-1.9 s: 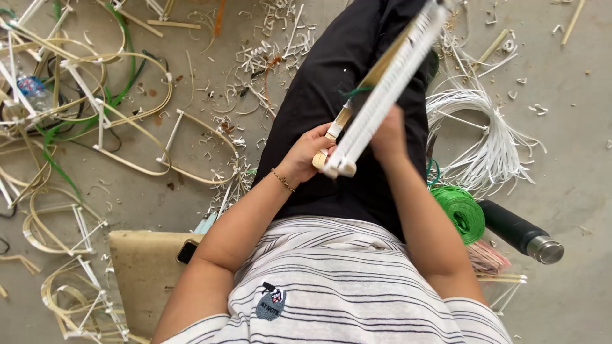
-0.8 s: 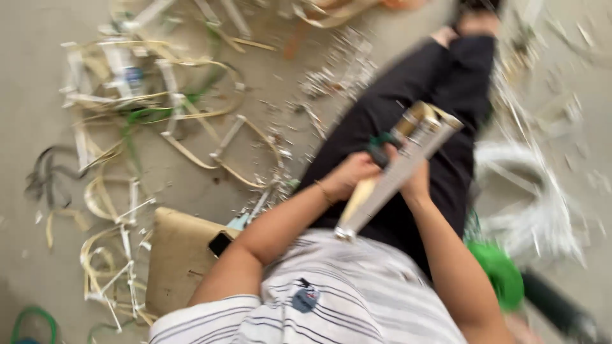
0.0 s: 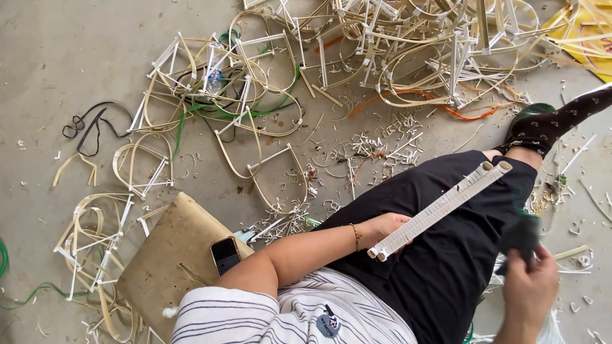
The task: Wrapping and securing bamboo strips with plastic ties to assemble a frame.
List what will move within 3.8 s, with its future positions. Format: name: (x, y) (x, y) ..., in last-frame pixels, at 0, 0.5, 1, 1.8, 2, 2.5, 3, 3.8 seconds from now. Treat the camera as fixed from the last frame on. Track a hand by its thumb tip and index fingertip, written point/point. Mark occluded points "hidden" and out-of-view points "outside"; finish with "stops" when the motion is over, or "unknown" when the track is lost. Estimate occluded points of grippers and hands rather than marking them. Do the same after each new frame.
bamboo frame with white-wrapped crossbars: (438, 210) (442, 215) (409, 200) (425, 213) (411, 209) (396, 233) (399, 235) (453, 210)
dark grey-green cloth: (519, 239) (551, 300) (437, 214) (428, 220) (426, 222) (442, 298) outside outside
left hand: (416, 228)/(420, 233) (420, 235)/(430, 236) (395, 212)/(396, 217) (399, 216)/(407, 215) (402, 215)/(410, 215) (404, 219)/(413, 215) (412, 219)/(431, 211) (400, 178)/(410, 216)
right hand: (513, 250)/(529, 247) (561, 288)/(564, 295) (435, 224)/(443, 204) (417, 223)/(419, 205) (410, 231)/(408, 218) (409, 245)/(408, 233) outside (484, 260)/(496, 252)

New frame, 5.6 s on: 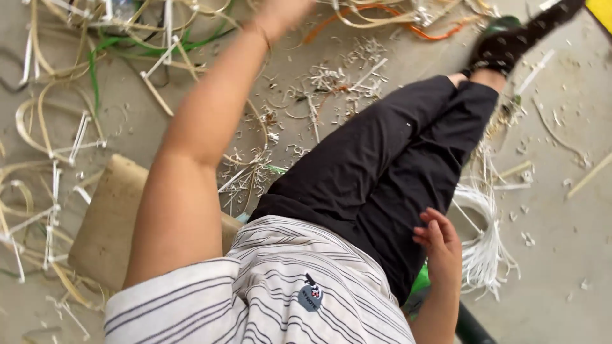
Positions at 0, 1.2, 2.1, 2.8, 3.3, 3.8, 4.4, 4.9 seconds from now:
bamboo frame with white-wrapped crossbars: hidden (448, 158) (449, 178) (414, 197) (419, 196) (475, 157) (439, 210) (436, 206)
left hand: (329, 7)/(324, 11) (407, 218)/(412, 212) (445, 199)/(435, 192) (431, 193)/(417, 199) (440, 195)/(427, 200) (468, 195)/(476, 195) (480, 173)/(491, 170) (470, 151)/(481, 156)
right hand: (433, 223)/(430, 211) (495, 202)/(480, 190) (493, 217)/(505, 205) (443, 217)/(450, 202) (440, 213)/(454, 194) (465, 225)/(455, 217) (563, 264)/(558, 235) (557, 245)/(545, 221)

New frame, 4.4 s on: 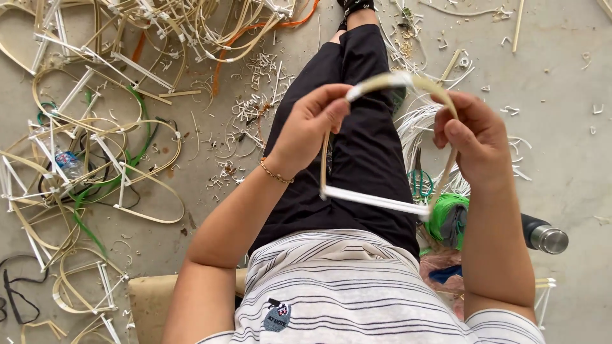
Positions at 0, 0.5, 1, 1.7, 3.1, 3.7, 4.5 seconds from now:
bamboo frame with white-wrapped crossbars: (384, 143) (385, 140) (368, 166) (336, 155) (323, 146) stops
left hand: (344, 104)/(355, 94) (328, 92)/(343, 89) (347, 120)/(353, 106) (363, 228)/(365, 212) (238, 293)/(222, 290) (233, 287)/(225, 290) (233, 288)/(225, 289)
right hand: (451, 125)/(439, 103) (445, 111)/(428, 99) (423, 140)/(411, 124) (396, 138)/(396, 132) (483, 99)/(477, 100) (480, 104)/(470, 104) (472, 104)/(464, 104)

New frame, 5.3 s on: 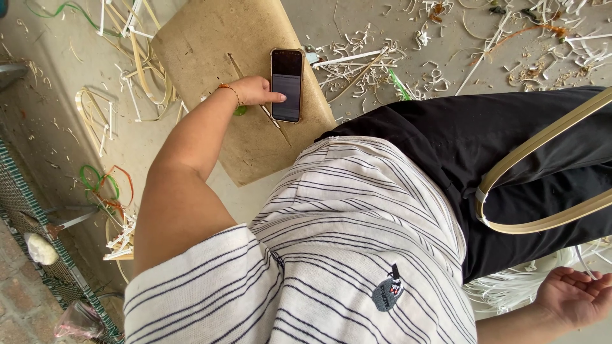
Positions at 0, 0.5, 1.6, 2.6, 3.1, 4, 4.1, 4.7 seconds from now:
bamboo frame with white-wrapped crossbars: (545, 167) (545, 167) (545, 167) (545, 167) (545, 167) (545, 167) (545, 167) outside
white plastic tie strip: (584, 262) (538, 231) outside outside outside (598, 216) (595, 203) outside
green-handled scissors: (477, 265) (477, 265) (477, 265) (465, 286) (487, 293) (499, 265) stops
left hand: (283, 101)/(268, 101) (543, 202)/(574, 180) outside (563, 268)/(549, 266) (562, 265)/(547, 263) outside outside (570, 296)/(561, 286)
right hand: (610, 293)/(608, 281) (607, 292)/(596, 286) (432, 269)/(429, 265) (442, 272)/(453, 271) (455, 279)/(476, 276) (570, 329)/(568, 326) (560, 333)/(556, 329) outside

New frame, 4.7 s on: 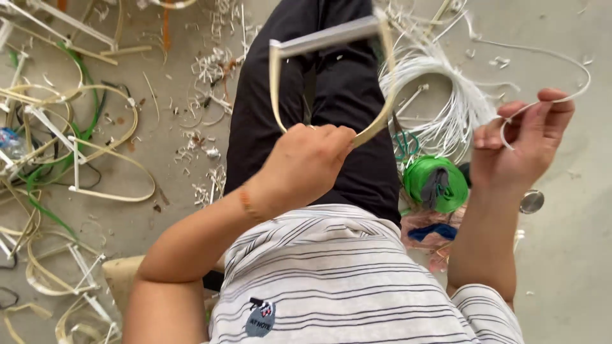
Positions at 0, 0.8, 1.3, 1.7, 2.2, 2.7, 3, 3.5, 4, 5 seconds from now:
bamboo frame with white-wrapped crossbars: (330, 81) (333, 127) (333, 128) (357, 142) (340, 136) (344, 133) (348, 140) (358, 146) (347, 141) (331, 143)
white plastic tie strip: (564, 72) (379, 191) (376, 192) (385, 29) (380, 53) (339, 233) (402, 111) (377, 54) (314, 114) (331, 62)
left hand: (346, 149)/(341, 150) (314, 146)/(313, 133) (320, 145)/(324, 121) (323, 150)/(327, 136) (315, 147)/(316, 127) (318, 145)/(318, 128) (325, 157)/(325, 138) (321, 160)/(327, 141) (319, 152)/(320, 136) (315, 154)/(318, 138)
right hand: (544, 110)/(544, 104) (322, 143)/(325, 153) (319, 146)/(328, 156) (341, 106)/(345, 107) (332, 126)/(336, 127) (320, 173)/(328, 165) (337, 103)/(341, 116) (369, 48)/(375, 61) (321, 171)/(313, 172) (340, 147)/(342, 147)

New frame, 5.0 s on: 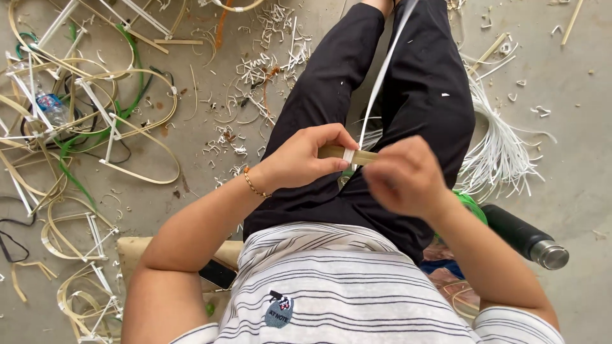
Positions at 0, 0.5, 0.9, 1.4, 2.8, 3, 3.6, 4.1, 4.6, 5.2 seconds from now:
bamboo frame with white-wrapped crossbars: (359, 157) (366, 164) (383, 159) (435, 118) (455, 126) (453, 120) (394, 121) (362, 113) (372, 119) (369, 118)
white plastic tie strip: (381, 81) (400, 158) (339, 113) (383, 105) (431, 136) (430, 134) (376, 147) (432, 115) (411, 102) (401, 116)
left hand: (347, 164)/(353, 149) (351, 176)/(356, 158) (343, 155)/(367, 144) (339, 117)/(350, 108) (337, 139)/(355, 146) (338, 138)/(355, 145) (342, 135)/(354, 142) (339, 136)/(351, 147) stops
right hand: (374, 162)/(376, 162) (368, 139)/(374, 141) (359, 122)/(364, 138) (396, 100)/(387, 102) (353, 134)/(356, 124) (352, 136)/(353, 127) (398, 134)/(403, 121) (355, 137)/(365, 131) (369, 126)/(369, 116) (367, 145)/(360, 138)

